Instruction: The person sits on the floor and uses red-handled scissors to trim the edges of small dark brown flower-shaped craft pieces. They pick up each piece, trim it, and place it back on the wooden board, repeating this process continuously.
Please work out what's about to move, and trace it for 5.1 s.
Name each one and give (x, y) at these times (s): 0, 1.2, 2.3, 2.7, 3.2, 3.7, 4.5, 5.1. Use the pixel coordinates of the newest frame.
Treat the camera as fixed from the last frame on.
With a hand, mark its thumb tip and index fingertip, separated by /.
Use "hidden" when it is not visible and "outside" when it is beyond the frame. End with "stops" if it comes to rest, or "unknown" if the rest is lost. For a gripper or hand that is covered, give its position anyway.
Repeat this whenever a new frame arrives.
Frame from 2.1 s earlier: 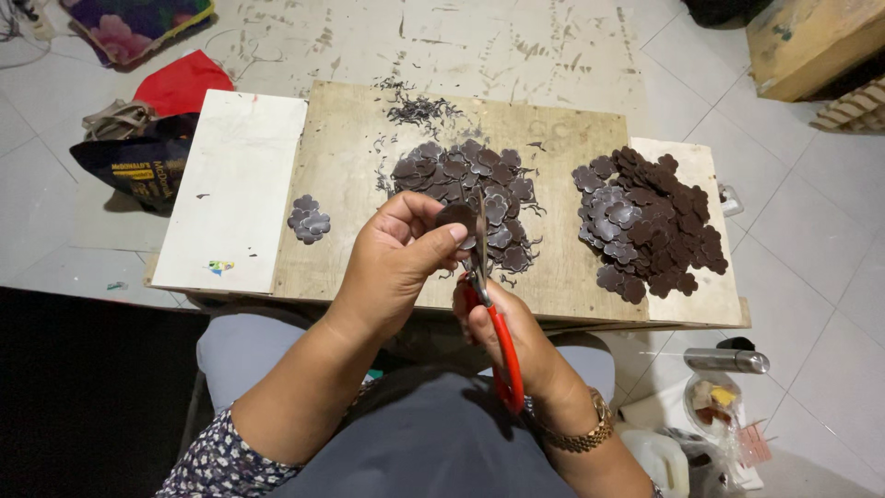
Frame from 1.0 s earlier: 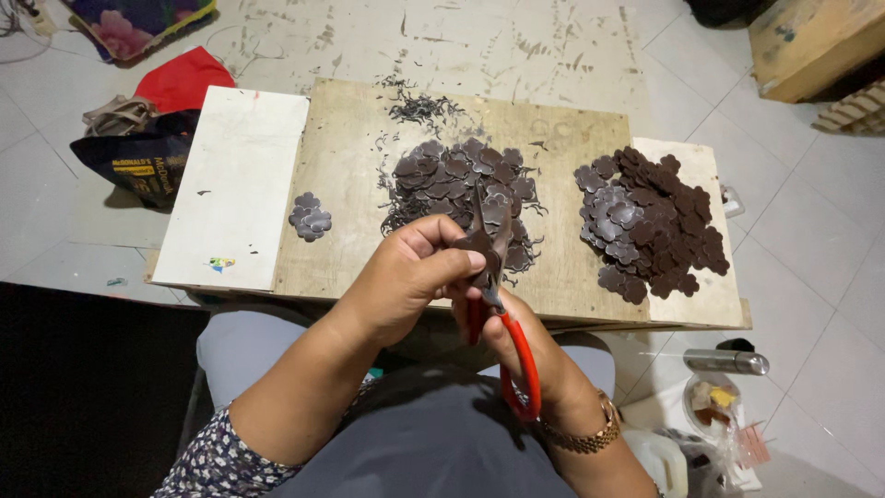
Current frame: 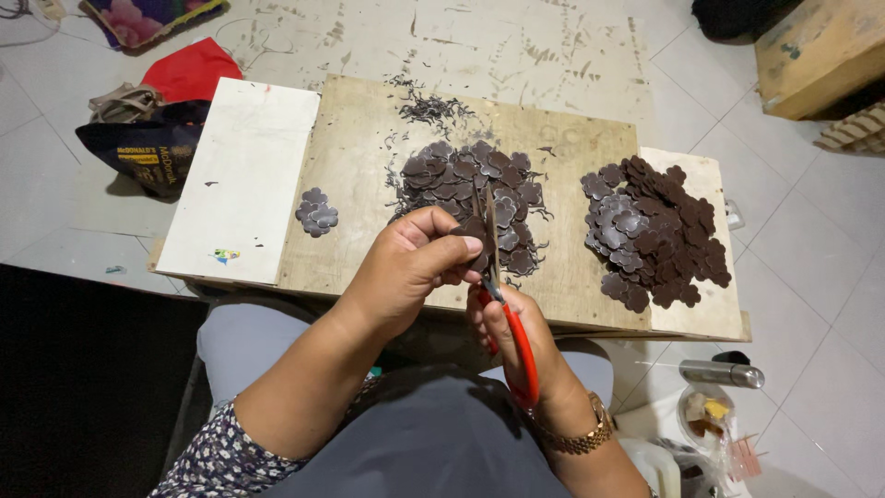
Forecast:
dark brown flower-shaped piece: (470, 242) (452, 234) (471, 213) (455, 226) (453, 227) stops
left hand: (470, 240)/(460, 243) (452, 226)/(447, 235) (433, 215)/(457, 205) (459, 224)/(462, 229) (457, 224)/(458, 231) (451, 224)/(454, 230) stops
right hand: (495, 303)/(478, 321) (483, 303)/(475, 329) (492, 289)/(486, 321) (482, 292)/(470, 317) (481, 292)/(474, 319) (478, 299)/(471, 324) stops

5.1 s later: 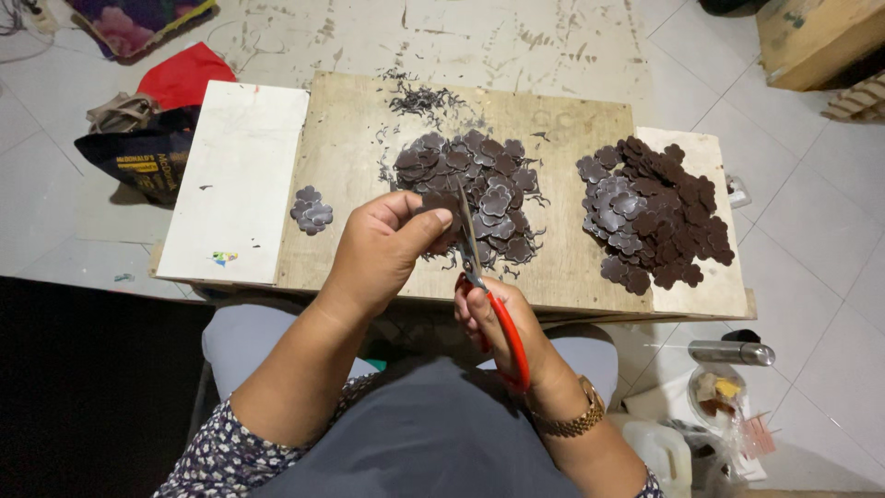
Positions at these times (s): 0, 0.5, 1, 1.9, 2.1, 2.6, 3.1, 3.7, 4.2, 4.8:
dark brown flower-shaped piece: (440, 216) (440, 218) (438, 218) (447, 222) (445, 221) (444, 228) (458, 237) stops
left hand: (442, 214)/(441, 223) (442, 218)/(442, 226) (444, 217)/(442, 227) (448, 224)/(446, 221) (446, 223)/(444, 219) (448, 230)/(443, 222) (460, 239)/(455, 238) (456, 236)/(455, 234) (463, 237)/(454, 243) (460, 229)/(459, 220)
right hand: (476, 291)/(467, 317) (475, 297)/(457, 318) (477, 296)/(464, 317) (477, 303)/(458, 318) (480, 297)/(464, 319) (477, 303)/(461, 321) (485, 307)/(454, 312) (486, 309)/(459, 317) (490, 298)/(467, 313) (487, 288)/(473, 310)

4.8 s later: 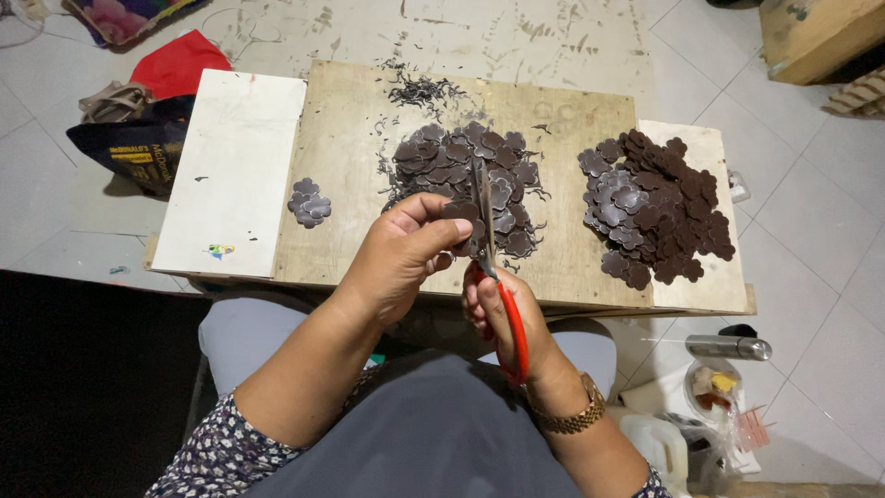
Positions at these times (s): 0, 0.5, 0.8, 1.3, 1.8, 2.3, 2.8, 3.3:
red-handled scissors: (491, 273) (474, 285) (477, 282) (479, 278) (482, 278) (481, 279) stops
dark brown flower-shaped piece: (463, 227) (435, 212) (438, 217) (446, 213) (443, 213) (445, 213) (434, 209) (438, 215)
left hand: (460, 222)/(459, 213) (442, 214)/(438, 219) (445, 218)/(444, 223) (450, 215)/(449, 222) (450, 214)/(451, 220) (449, 214)/(453, 221) (443, 216)/(442, 213) (447, 225)/(436, 204)
right hand: (487, 282)/(472, 305) (462, 297)/(450, 301) (471, 290)/(453, 306) (471, 286)/(460, 306) (479, 289)/(466, 310) (480, 289)/(467, 310) (473, 293)/(467, 316) (474, 297)/(459, 311)

